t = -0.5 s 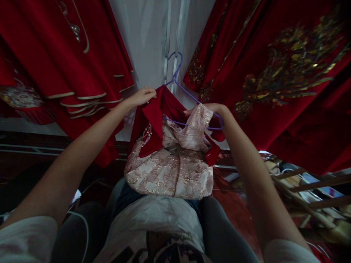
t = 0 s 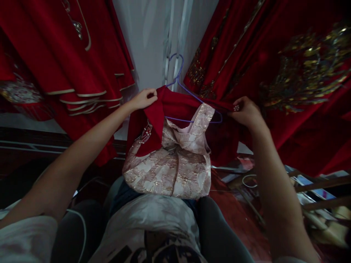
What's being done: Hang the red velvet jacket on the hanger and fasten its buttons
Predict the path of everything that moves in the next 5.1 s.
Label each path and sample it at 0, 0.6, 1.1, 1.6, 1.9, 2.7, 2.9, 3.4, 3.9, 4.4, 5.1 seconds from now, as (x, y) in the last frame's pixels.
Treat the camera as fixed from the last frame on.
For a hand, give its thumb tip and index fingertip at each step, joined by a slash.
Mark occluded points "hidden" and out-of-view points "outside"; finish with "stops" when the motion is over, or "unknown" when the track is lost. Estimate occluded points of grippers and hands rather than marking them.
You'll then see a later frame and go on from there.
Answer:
red velvet jacket: (173, 110) (176, 122) (173, 123) (172, 123) (172, 123) (174, 122) (174, 122) (174, 123) (173, 122) stops
left hand: (156, 98)/(155, 100) (163, 107)/(161, 106) (171, 106)/(169, 110) (170, 119)/(169, 114) (171, 118)/(171, 114) (171, 121)/(172, 116) (167, 120)/(167, 115) (167, 127)/(172, 133) (160, 132)/(158, 132) (157, 131)/(152, 125) (155, 125)/(154, 124)
right hand: (228, 113)/(231, 106) (174, 115)/(174, 112) (174, 121)/(177, 114) (174, 117)/(175, 114) (174, 116)/(175, 111) (172, 123)/(176, 110) (176, 134)/(178, 115) (181, 134)/(180, 128) (167, 140)/(168, 135) (163, 131)/(164, 125) (161, 126)/(161, 122)

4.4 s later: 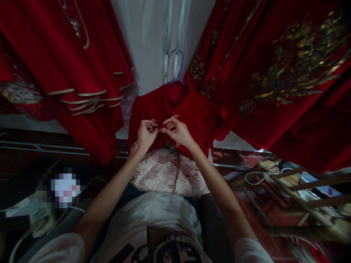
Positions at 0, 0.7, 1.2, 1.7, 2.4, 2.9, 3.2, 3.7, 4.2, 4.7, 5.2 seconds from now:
left hand: (158, 129)/(153, 123) (156, 124)/(155, 123) (157, 125)/(156, 123) (155, 137)/(151, 131) (148, 135)/(148, 133) (158, 142)/(158, 138) (159, 141)/(158, 138) (158, 141)/(157, 137) (159, 143)/(161, 142) stops
right hand: (164, 129)/(165, 124) (162, 125)/(162, 120) (161, 123)/(160, 120) (171, 140)/(170, 139) (174, 146)/(174, 144) (162, 141)/(164, 140) (160, 138)/(161, 137) (167, 138)/(166, 136) (165, 144)/(164, 142) stops

